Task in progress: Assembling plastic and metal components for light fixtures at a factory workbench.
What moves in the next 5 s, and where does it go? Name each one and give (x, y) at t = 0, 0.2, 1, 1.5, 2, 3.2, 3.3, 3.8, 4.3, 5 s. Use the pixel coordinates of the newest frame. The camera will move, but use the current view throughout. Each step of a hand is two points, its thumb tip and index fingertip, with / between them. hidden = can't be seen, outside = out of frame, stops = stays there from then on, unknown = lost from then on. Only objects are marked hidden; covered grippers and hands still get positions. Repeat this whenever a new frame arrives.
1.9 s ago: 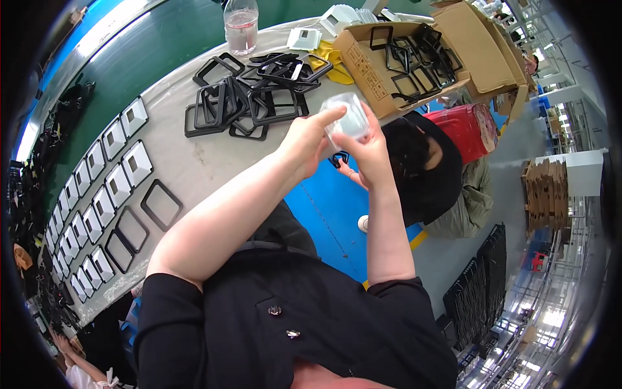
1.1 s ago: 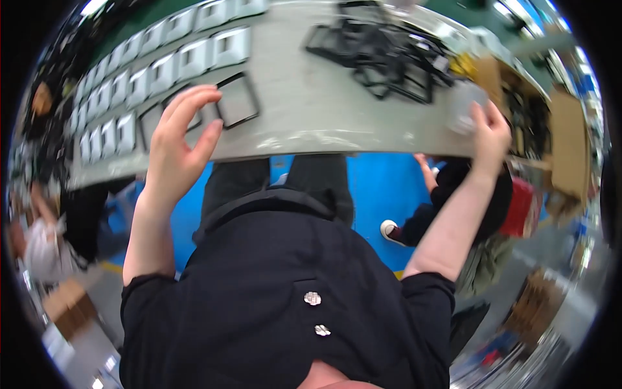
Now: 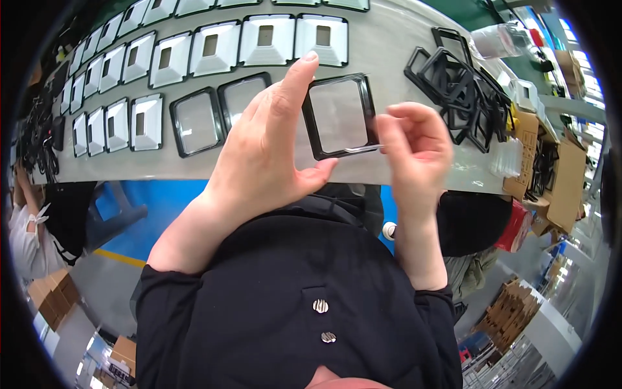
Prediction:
black rectangular frame: (340, 117) (325, 130) (327, 121) (325, 112) (298, 97) stops
clear plastic lens: (348, 115) (328, 129) (328, 120) (325, 109) (298, 97) stops
black rectangular frame: hidden hidden hidden hidden (436, 74) (370, 136) (371, 135) (368, 137) (373, 141) (374, 149)
clear plastic lens: hidden hidden hidden hidden hidden hidden hidden (507, 147) (366, 146) (370, 149)
left hand: (318, 153)/(315, 57) (309, 167)/(296, 71) (301, 154)/(316, 78) (294, 151)/(302, 112) (288, 134)/(308, 88) (352, 160)/(388, 102) (351, 160)/(385, 99) (352, 161)/(383, 95) (355, 169)/(380, 89) (357, 182)/(391, 90)
right hand: (388, 121)/(398, 110) (343, 126)/(368, 91) (331, 127)/(355, 80) (317, 148)/(321, 111) (429, 95)/(438, 78) (514, 144)/(520, 140) (508, 146)/(515, 141) (515, 152)/(512, 142) (379, 136)/(406, 101) (383, 135)/(397, 103)

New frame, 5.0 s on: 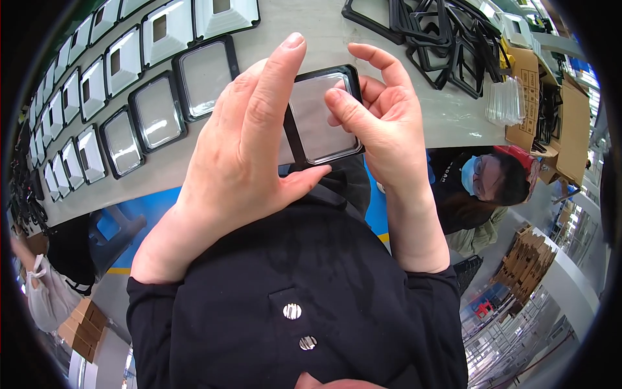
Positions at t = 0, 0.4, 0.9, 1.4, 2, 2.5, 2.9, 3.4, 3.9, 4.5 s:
black rectangular frame: (325, 116) (311, 107) (313, 104) (311, 40) outside stops
clear plastic lens: (326, 116) (311, 107) (313, 104) (311, 40) outside stops
black rectangular frame: hidden hidden hidden hidden (377, 8) (368, 30) (348, 80) (319, 115) (324, 111) (312, 110)
clear plastic lens: hidden hidden hidden hidden hidden hidden (528, 88) (376, 107) (324, 101) (322, 99)
left hand: (311, 161)/(302, 31) (296, 144)/(290, 36) (296, 143)/(297, 47) (284, 89)/outside (216, 76)/(209, 12) (345, 44)/(350, 26) (332, 93)/(326, 75) (281, 144)/(321, 64) (311, 139)/(313, 36) (298, 150)/(275, 29)
right hand: (329, 95)/(349, 51) (322, 96)/(347, 49) (312, 148)/(317, 101) (341, 72)/(318, 12) outside (508, 94)/(517, 93) (526, 92)/(531, 91) (373, 131)/(391, 104) (323, 107)/(354, 70) (360, 101)/(364, 92)

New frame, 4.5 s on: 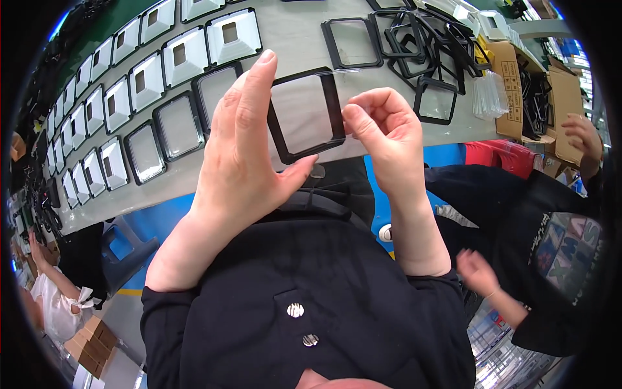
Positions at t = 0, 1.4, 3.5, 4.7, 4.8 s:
black rectangular frame: (306, 115) (315, 147) (279, 89) stops
clear plastic lens: (316, 109) (315, 147) (279, 89) stops
black rectangular frame: (352, 44) (352, 44) (357, 52) (333, 178) (346, 179)
clear plastic lens: hidden hidden (516, 91) (335, 166) (344, 169)
left hand: (300, 155)/(273, 54) (313, 190)/(257, 85) (375, 50)/(362, 9) (307, 223)/(248, 135) (316, 223)/(281, 132)
right hand: (348, 108)/(351, 101) (316, 148)/(331, 96) (504, 87)/(505, 77) (340, 168)/(338, 69) (350, 168)/(352, 70)

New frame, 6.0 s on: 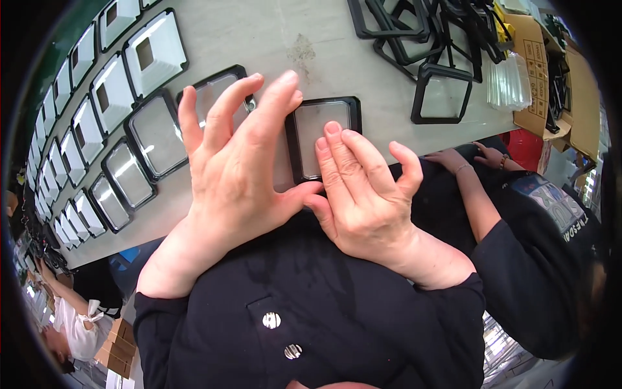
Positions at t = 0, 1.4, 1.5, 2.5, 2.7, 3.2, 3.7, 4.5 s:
black rectangular frame: (325, 139) (234, 2) stops
clear plastic lens: (325, 139) (234, 2) stops
black rectangular frame: (442, 94) (397, 107) (380, 101) (340, 124) (323, 109) (273, 160) (276, 187) (270, 190)
clear plastic lens: hidden hidden hidden (512, 66) (510, 109) (514, 82) (515, 61) (482, 79)
left hand: (312, 172)/(292, 88) (366, 142)/(364, 116) (354, 135)/(350, 115) (332, 149)/(331, 100) (336, 137)/(334, 52) (203, 122)/(287, 95) (229, 215)/(241, 104) (280, 209)/(214, 180)
right hand: (311, 192)/(329, 144) (515, 91)/(519, 78) (466, 100)/(467, 79) (505, 68)/(513, 58) (503, 92)/(513, 82) (500, 71)/(503, 65) (514, 66)/(520, 60) (467, 75)/(485, 68)

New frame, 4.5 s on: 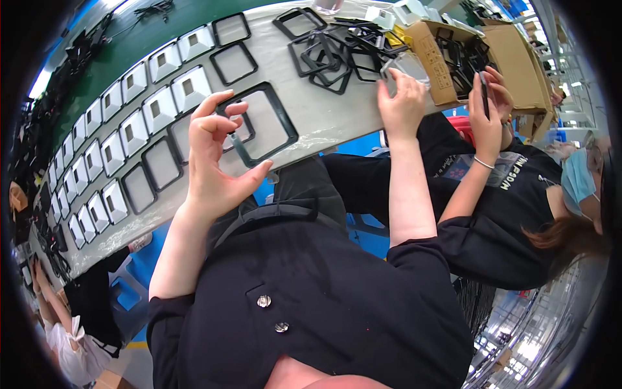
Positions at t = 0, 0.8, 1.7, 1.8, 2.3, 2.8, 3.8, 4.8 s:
black rectangular frame: (258, 124) (257, 168) (301, 128) (299, 129) (269, 101) (261, 99) stops
clear plastic lens: (391, 78) (264, 166) (301, 128) (299, 129) (269, 101) (261, 99) stops
stack of white reflectors: (380, 18) (380, 18) (380, 18) (380, 18) (380, 18) (380, 21) (225, 155) (180, 225)
left hand: (265, 160)/(233, 123) (277, 214)/(198, 123) (291, 155)/(290, 102) (290, 158)/(291, 112) (266, 127)/(260, 100) (202, 170)/(200, 151) (170, 147)/(222, 120) (109, 258)/(174, 185)
right hand: (383, 82)/(392, 70) (273, 152)/(268, 97) (298, 162)/(302, 132) (300, 157)/(301, 131) (276, 114)/(273, 97) (372, 16)/(390, 14) (214, 185)/(178, 110) (202, 266)/(128, 195)

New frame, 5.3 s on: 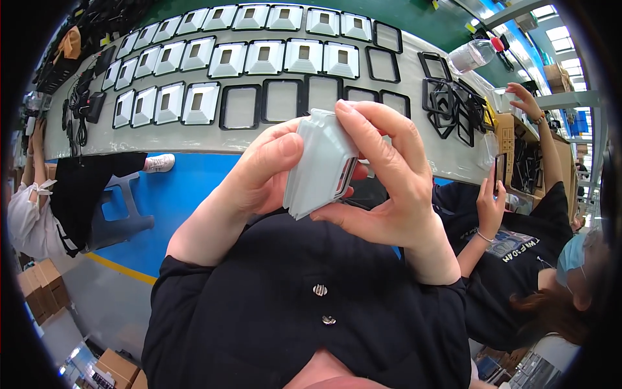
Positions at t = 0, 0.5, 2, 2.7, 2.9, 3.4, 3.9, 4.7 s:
stack of white reflectors: (322, 165) (324, 142) (321, 71) (314, 84) (312, 103) (334, 100) (341, 77) (287, 117)
white reflector: hidden hidden (401, 45) (387, 34) stops
white reflector: hidden hidden hidden hidden hidden (404, 70) (383, 62) (351, 44)
left hand: (290, 120)/(353, 122) (280, 105)/(342, 97) (293, 73)/(326, 82) (289, 80)/(321, 69) (278, 95)/(323, 81) (302, 88)/(337, 100) (317, 75)/(341, 89) (265, 104)/(304, 96)
right hand: (320, 206)/(338, 110) (337, 201)/(363, 151) (388, 43)/(395, 43) (325, 144)/(338, 82) (325, 159)/(332, 124) (407, 89)/(411, 86) (393, 77)/(395, 73) (301, 172)/(287, 82)

